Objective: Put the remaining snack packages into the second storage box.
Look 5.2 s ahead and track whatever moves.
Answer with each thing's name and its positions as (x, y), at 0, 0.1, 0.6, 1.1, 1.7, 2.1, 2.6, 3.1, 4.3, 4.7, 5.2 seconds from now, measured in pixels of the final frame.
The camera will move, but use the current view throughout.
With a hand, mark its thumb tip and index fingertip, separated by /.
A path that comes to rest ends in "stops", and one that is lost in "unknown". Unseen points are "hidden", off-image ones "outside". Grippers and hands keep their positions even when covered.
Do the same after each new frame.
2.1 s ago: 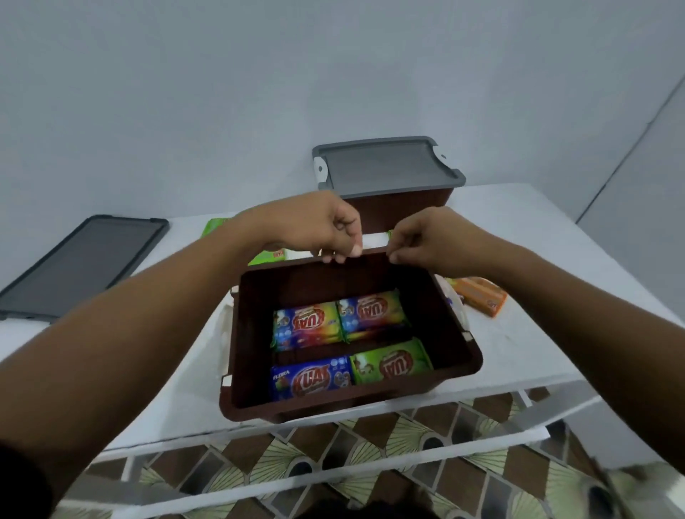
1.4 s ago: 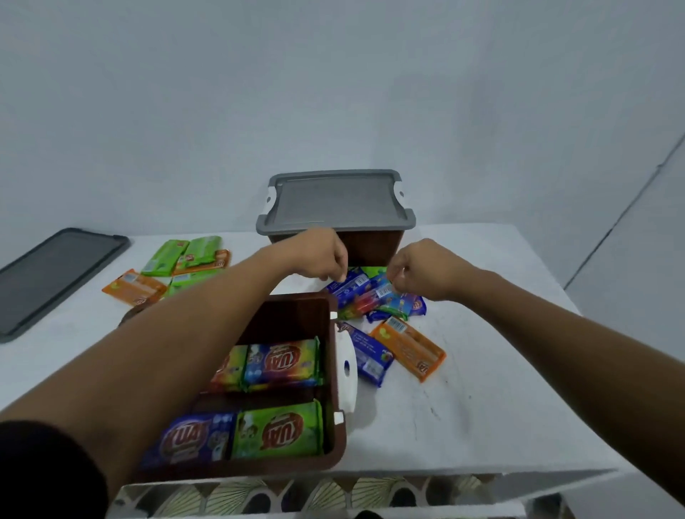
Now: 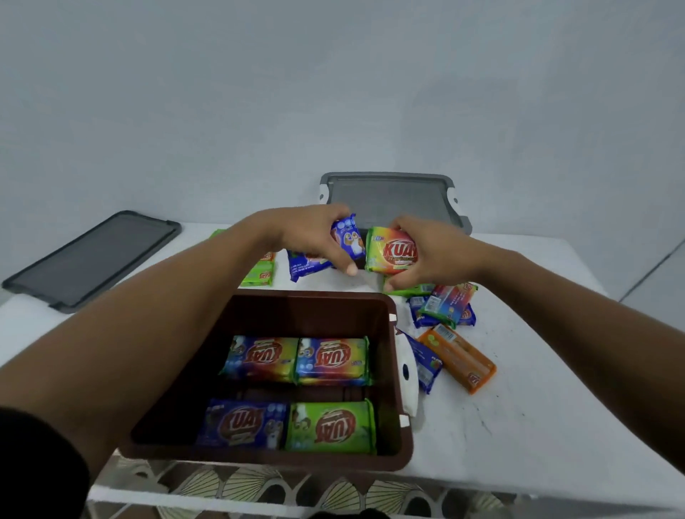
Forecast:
blue snack package: (326, 249) (314, 260) (260, 306) (274, 350) (281, 358) (268, 353) stops
rainbow snack package: (394, 250) (383, 257) (326, 318) (323, 352) (324, 357) (323, 351) (322, 349) (328, 349) stops
rainbow snack package: (449, 301) (449, 301) (449, 301) (449, 301) (449, 301) (449, 301) (449, 301) hidden (455, 298) (445, 296) (420, 273)
orange snack package: (458, 356) (458, 356) (458, 356) (458, 356) (458, 356) (458, 356) (458, 356) (458, 356) (459, 357) (461, 351) (471, 319)
left hand: (355, 271)/(351, 236) (337, 289)/(338, 243) (267, 341)/(288, 291) (259, 382)/(289, 325) (269, 386)/(297, 319) (267, 373)/(274, 336) (264, 370)/(262, 353) (334, 294)/(320, 288) (471, 302)/(447, 290) (464, 303)/(452, 278) (441, 265)/(437, 259)
right hand: (383, 286)/(386, 237) (372, 292)/(374, 242) (314, 349)/(318, 296) (312, 383)/(319, 329) (314, 385)/(314, 330) (320, 367)/(314, 340) (323, 368)/(325, 356) (362, 295)/(362, 295) (447, 368)/(447, 325) (455, 364)/(448, 329) (462, 304)/(456, 303)

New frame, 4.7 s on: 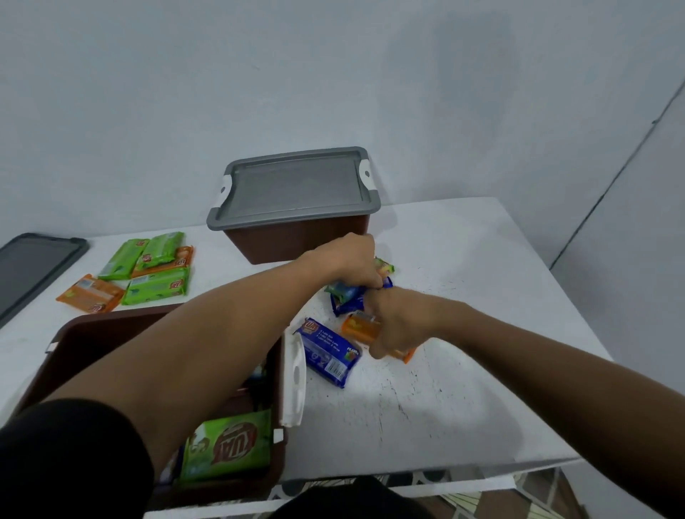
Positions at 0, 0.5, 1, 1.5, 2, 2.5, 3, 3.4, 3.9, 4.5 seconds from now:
rainbow snack package: (359, 280) (316, 263) (221, 237) (97, 354) (91, 429) (134, 448) (137, 451) (142, 452) stops
orange snack package: (377, 336) (375, 304) (285, 289) (212, 354) (211, 411) (223, 434) (221, 442) (228, 440) stops
left hand: (379, 284)/(367, 259) (337, 251)/(336, 244) (246, 263)/(237, 219) (115, 380)/(154, 334) (110, 460)/(141, 424) (142, 465)/(175, 430) (125, 464)/(185, 429) (123, 456)/(188, 428) (121, 458)/(184, 431) (157, 342)/(159, 338)
right hand: (368, 351)/(366, 314) (364, 290)/(364, 287) (270, 314)/(278, 260) (196, 380)/(198, 338) (189, 444)/(199, 403) (205, 460)/(213, 423) (204, 457)/(197, 433) (211, 452)/(209, 431) (206, 455)/(206, 434) (174, 346)/(172, 342)

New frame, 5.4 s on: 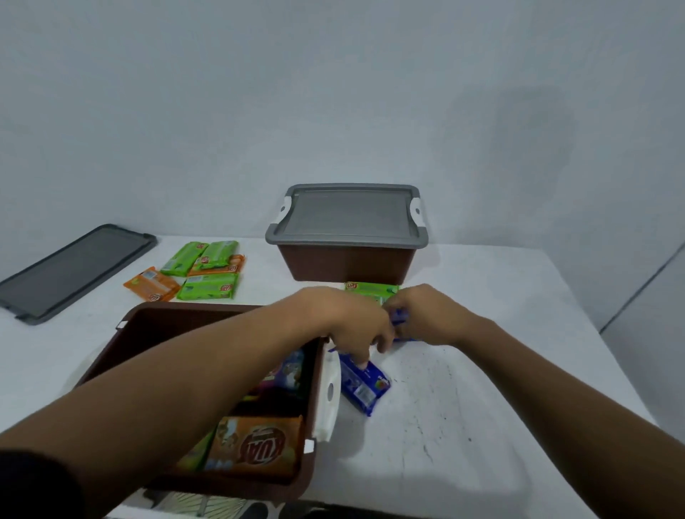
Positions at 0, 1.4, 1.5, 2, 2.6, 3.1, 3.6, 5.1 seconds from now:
blue snack package: (362, 382) (337, 276) (318, 278) (220, 321) (206, 362) (210, 366) (197, 363) (202, 360)
blue snack package: (400, 321) (385, 273) (367, 275) (262, 320) (246, 365) (247, 368) (249, 363) (267, 361)
left hand: (368, 362)/(387, 347) (336, 300)/(341, 284) (316, 304)/(325, 281) (218, 359)/(239, 309) (196, 395)/(215, 336) (206, 386)/(216, 329) (198, 370)/(192, 340) (301, 287)/(301, 271)
right hand: (390, 335)/(382, 321) (368, 301)/(376, 260) (354, 305)/(360, 263) (250, 357)/(259, 307) (230, 395)/(237, 335) (227, 393)/(229, 329) (218, 381)/(232, 330) (367, 308)/(356, 284)

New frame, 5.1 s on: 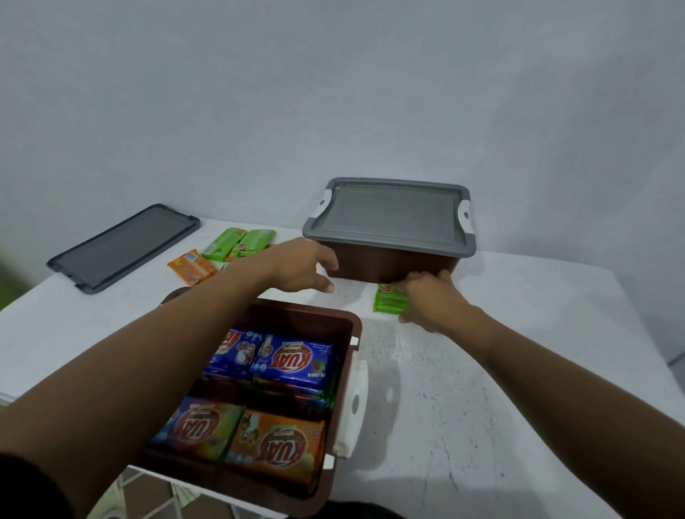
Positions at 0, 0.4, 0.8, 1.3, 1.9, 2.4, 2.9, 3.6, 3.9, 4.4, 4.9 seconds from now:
green snack package: (393, 300) (378, 308) (324, 301) (262, 294) (270, 283) (270, 252) (269, 272) (261, 412) (269, 425) (270, 443) (274, 444)
green snack package: (234, 273) (234, 273) (234, 273) (234, 273) (244, 271) (234, 247) (217, 264) (216, 403) (213, 414) (198, 424) (203, 426)
left hand: (334, 286)/(335, 269) (341, 297)/(343, 284) (281, 282)/(283, 274) (205, 286)/(218, 272) (233, 281)/(251, 262) (232, 275)/(238, 240) (211, 296)/(223, 258) (190, 441)/(223, 385) (197, 445)/(241, 389) (182, 441)/(242, 411) (182, 444)/(225, 421)
right hand: (400, 314)/(391, 287) (374, 311)/(377, 304) (320, 330)/(312, 330) (280, 299)/(269, 298) (270, 274)/(267, 274) (249, 278)/(273, 244) (257, 304)/(270, 267) (239, 454)/(251, 386) (249, 460)/(262, 406) (230, 461)/(257, 433) (228, 460)/(256, 430)

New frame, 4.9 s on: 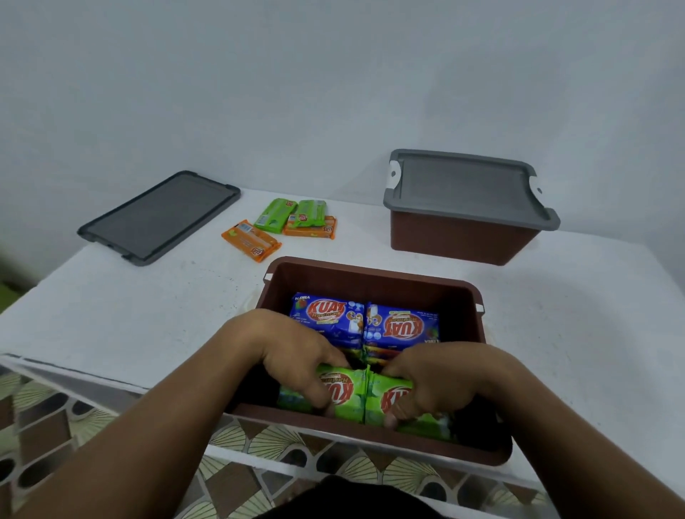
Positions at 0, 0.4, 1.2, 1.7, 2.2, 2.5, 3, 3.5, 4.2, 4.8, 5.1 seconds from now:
orange snack package: (252, 240) (252, 240) (252, 240) (260, 245) (266, 226) (269, 192) (312, 249) (328, 299) (333, 305) (340, 310) (330, 308)
green snack package: (309, 214) (309, 214) (309, 214) (305, 213) (325, 204) (344, 194) (400, 239) (421, 311) (406, 318) (392, 315) (407, 320)
left hand: (330, 407)/(351, 386) (347, 351)/(359, 340) (264, 216)/(270, 218) (244, 247)/(278, 230) (264, 243)/(270, 222) (274, 183)/(280, 190) (331, 249)/(335, 244) (342, 298)/(350, 284) (350, 298)/(351, 283) (339, 321)/(363, 290) (344, 282)/(354, 278)
right hand: (381, 420)/(380, 393) (369, 381)/(354, 354) (303, 207)/(304, 211) (285, 214)/(309, 200) (326, 195)/(330, 201) (354, 190)/(350, 191) (402, 234)/(397, 237) (418, 306)/(417, 291) (399, 320)/(395, 293) (382, 336)/(376, 300) (385, 296)/(379, 277)

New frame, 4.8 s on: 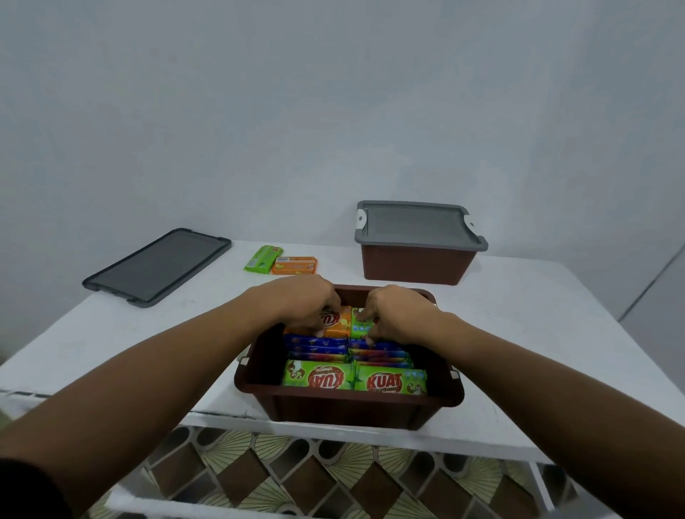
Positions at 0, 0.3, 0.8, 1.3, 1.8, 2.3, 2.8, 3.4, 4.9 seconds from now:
green snack package: (263, 259) (263, 259) (263, 259) (263, 259) (260, 256) (263, 261) (255, 244) (296, 251) (316, 371)
orange snack package: (294, 265) (294, 265) (294, 265) (294, 265) (287, 263) (289, 269) (296, 251) (361, 253) (390, 374)
left hand: (327, 328)/(344, 304) (329, 294)/(336, 291) (301, 241)/(306, 241) (256, 224)/(259, 227) (255, 255)/(248, 251) (267, 268)/(257, 258) (260, 243)/(257, 240) (305, 269)/(288, 251) (328, 383)/(334, 374)
right hand: (362, 337)/(355, 311) (361, 301)/(355, 289) (316, 239)/(311, 238) (280, 234)/(278, 235) (289, 264)/(291, 256) (286, 276)/(291, 261) (290, 237)/(293, 242) (361, 242)/(354, 245) (373, 386)/(371, 380)

